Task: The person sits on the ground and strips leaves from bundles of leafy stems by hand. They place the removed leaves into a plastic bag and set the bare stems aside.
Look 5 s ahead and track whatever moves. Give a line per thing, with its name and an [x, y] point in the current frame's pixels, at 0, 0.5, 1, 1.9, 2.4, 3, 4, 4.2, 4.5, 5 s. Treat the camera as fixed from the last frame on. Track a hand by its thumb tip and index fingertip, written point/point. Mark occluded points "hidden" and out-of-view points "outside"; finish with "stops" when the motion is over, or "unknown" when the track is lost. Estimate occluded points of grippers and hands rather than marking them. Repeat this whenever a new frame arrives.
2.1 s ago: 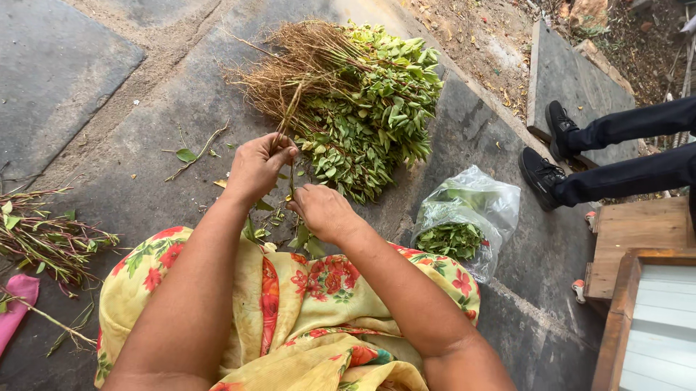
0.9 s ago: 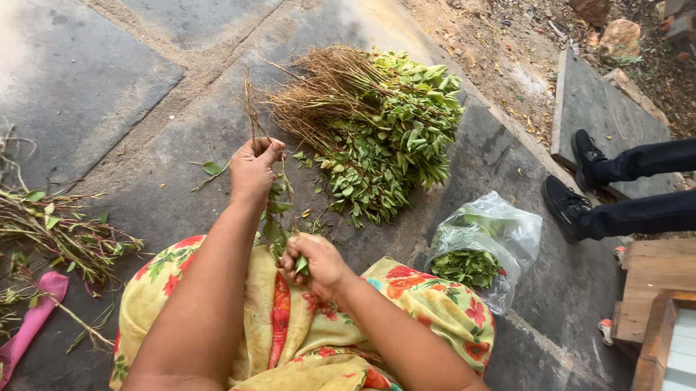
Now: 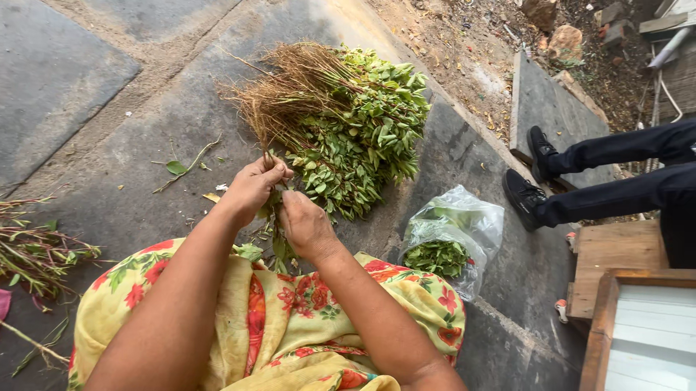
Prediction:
bunch of leafy stems with roots: [274, 193] [295, 196] [294, 198] [291, 186] [236, 154] [281, 181] [277, 177] [272, 179] [286, 179] [262, 160]
left hand: [284, 160]/[286, 165] [298, 182]/[292, 182] [300, 175]/[294, 176] [295, 177]/[293, 179] [253, 141]/[254, 145] [287, 169]/[288, 169] [283, 165]/[273, 168] [281, 168]/[270, 171] [292, 170]/[285, 172] [275, 152]/[276, 153]
right hand: [281, 207]/[282, 196] [314, 200]/[306, 199] [278, 226]/[303, 176] [292, 194]/[303, 197] [285, 252]/[299, 261] [309, 202]/[300, 213] [311, 207]/[307, 195] [276, 219]/[282, 204] [285, 215]/[296, 217] [315, 209]/[312, 198]

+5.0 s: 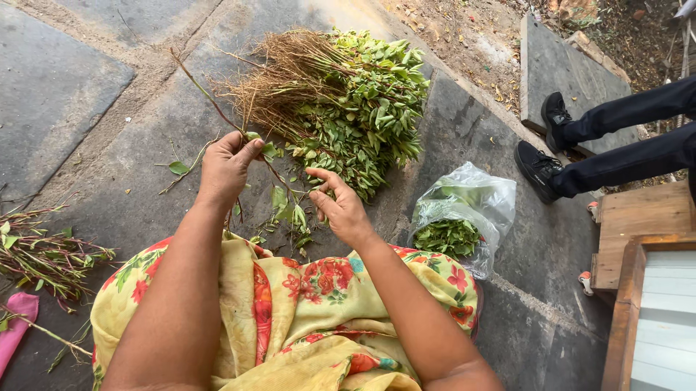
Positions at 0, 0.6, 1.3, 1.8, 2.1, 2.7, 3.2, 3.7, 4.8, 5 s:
bunch of leafy stems with roots: [250, 152] [198, 133] [236, 135] hidden hidden hidden hidden hidden hidden hidden
bunch of leafy stems with roots: hidden hidden hidden hidden hidden [294, 182] [272, 192] [269, 183] [279, 183] [270, 186]
handful of stripped green leaves: hidden [256, 341] [292, 243] [468, 236] hidden hidden hidden hidden hidden hidden
left hand: [263, 142]/[265, 143] [220, 119]/[225, 121] [243, 130]/[245, 130] unknown
right hand: [310, 198]/[306, 186] [247, 288]/[250, 305] [284, 211]/[281, 219] [459, 231]/[474, 227] [419, 227]/[433, 227] [305, 205]/[309, 179] [300, 239]/[296, 207] [309, 213]/[310, 198] [314, 169]/[296, 174] [292, 190]/[285, 209]

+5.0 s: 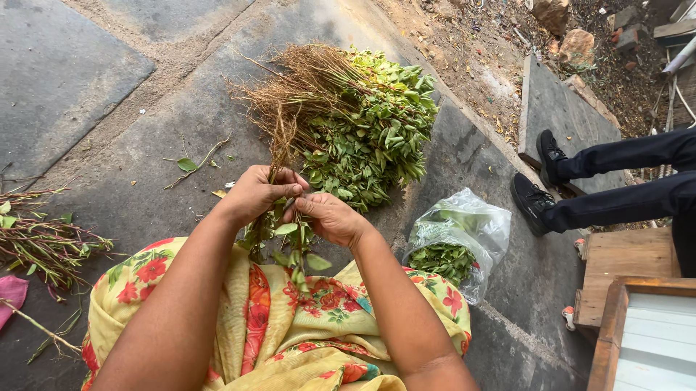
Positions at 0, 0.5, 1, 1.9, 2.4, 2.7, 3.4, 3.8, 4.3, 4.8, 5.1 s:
bunch of leafy stems with roots: [277, 193] [256, 182] [272, 189] [256, 183] [256, 181] [256, 183] [277, 211] [230, 176] [263, 188] [267, 196] [247, 215]
handful of stripped green leaves: hidden hidden hidden [328, 224] hidden hidden hidden [261, 309] hidden hidden hidden
left hand: [301, 189]/[304, 190] [275, 168]/[274, 168] [291, 184]/[287, 179] [275, 163]/[269, 165] [266, 157]/[266, 158] [268, 150]/[270, 150] [298, 156]/[297, 158] [209, 120]/[203, 128] [260, 147]/[265, 148] [263, 146]/[271, 149] [232, 149]/[236, 152]
right hand: [299, 199]/[289, 218] [282, 234]/[290, 242] [283, 217]/[287, 212] [323, 205]/[316, 213] [282, 224]/[292, 232] [319, 203]/[312, 192] [281, 203]/[273, 212] [257, 272]/[254, 291] [280, 203]/[284, 188] [275, 212]/[271, 209] [273, 225]/[269, 223]

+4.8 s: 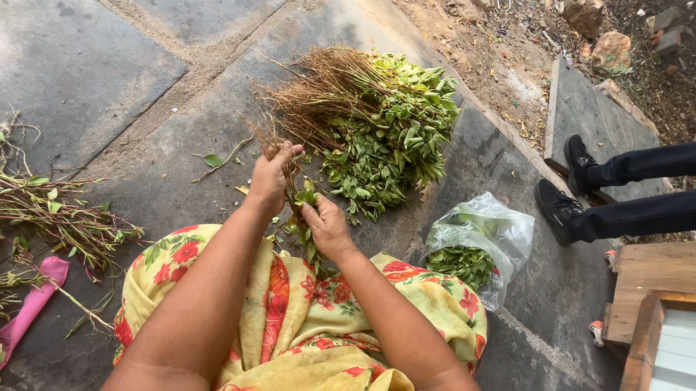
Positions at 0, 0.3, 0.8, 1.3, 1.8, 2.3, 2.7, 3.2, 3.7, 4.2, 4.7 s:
bunch of leafy stems with roots: [294, 190] [275, 207] [285, 238] [281, 229] [278, 229] [340, 233] [338, 214] [337, 194] [367, 218] [310, 184] [339, 204]
handful of stripped green leaves: hidden hidden hidden hidden hidden hidden hidden [391, 280] [383, 313] [375, 346] [483, 267]
left hand: [292, 142]/[299, 146] [264, 144]/[267, 147] [299, 211]/[302, 207] [292, 210]/[290, 209] [282, 202]/[283, 194] [358, 216]/[355, 206] [380, 215]/[376, 207] [372, 160]/[368, 159] [408, 195]/[406, 188] [325, 134]/[323, 132] unknown
right hand: [301, 204]/[296, 202] [298, 217]/[295, 215] [342, 223]/[340, 224] [395, 214]/[396, 213] [408, 195]/[388, 208] [354, 233]/[360, 209] [369, 231]/[370, 221] [392, 253]/[388, 261] [394, 240]/[383, 232] [379, 301]/[376, 317] [475, 262]/[493, 259]

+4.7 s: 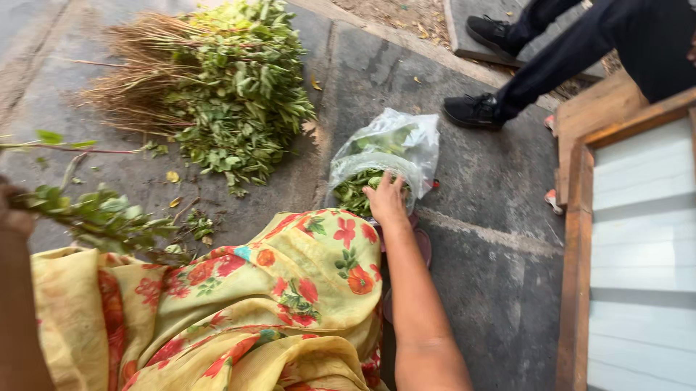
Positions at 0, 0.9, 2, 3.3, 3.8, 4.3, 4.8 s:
bunch of leafy stems with roots: [103, 181] [193, 194] [181, 182] [154, 182] [197, 185] [162, 185] [98, 186]
right hand: [365, 183]/[384, 172] [183, 204]/[183, 205] [198, 186]/[191, 174] [211, 173]/[203, 180] [187, 215]/[197, 222] [189, 204]/[199, 208] [217, 176]/[208, 188]

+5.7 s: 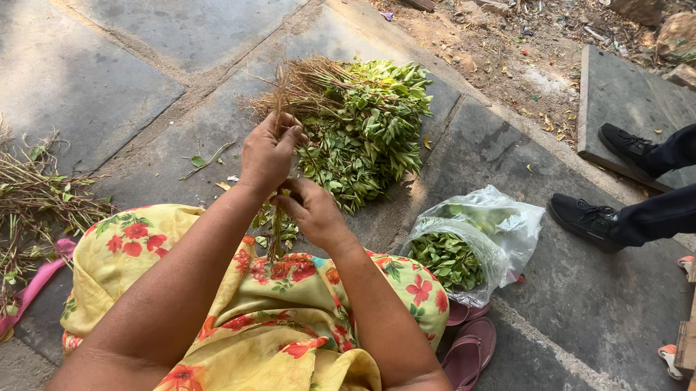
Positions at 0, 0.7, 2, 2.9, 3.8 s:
bunch of leafy stems with roots: [276, 174] [291, 186] [291, 176] [293, 149] [217, 114]
left hand: [296, 129]/[295, 130] [311, 154]/[310, 143] [288, 134]/[288, 127] [296, 121]/[295, 110] [196, 56]/[190, 58]
right hand: [282, 198]/[280, 191] [290, 209]/[288, 209] [283, 232]/[291, 237] [282, 224]/[291, 222] [322, 203]/[317, 197]

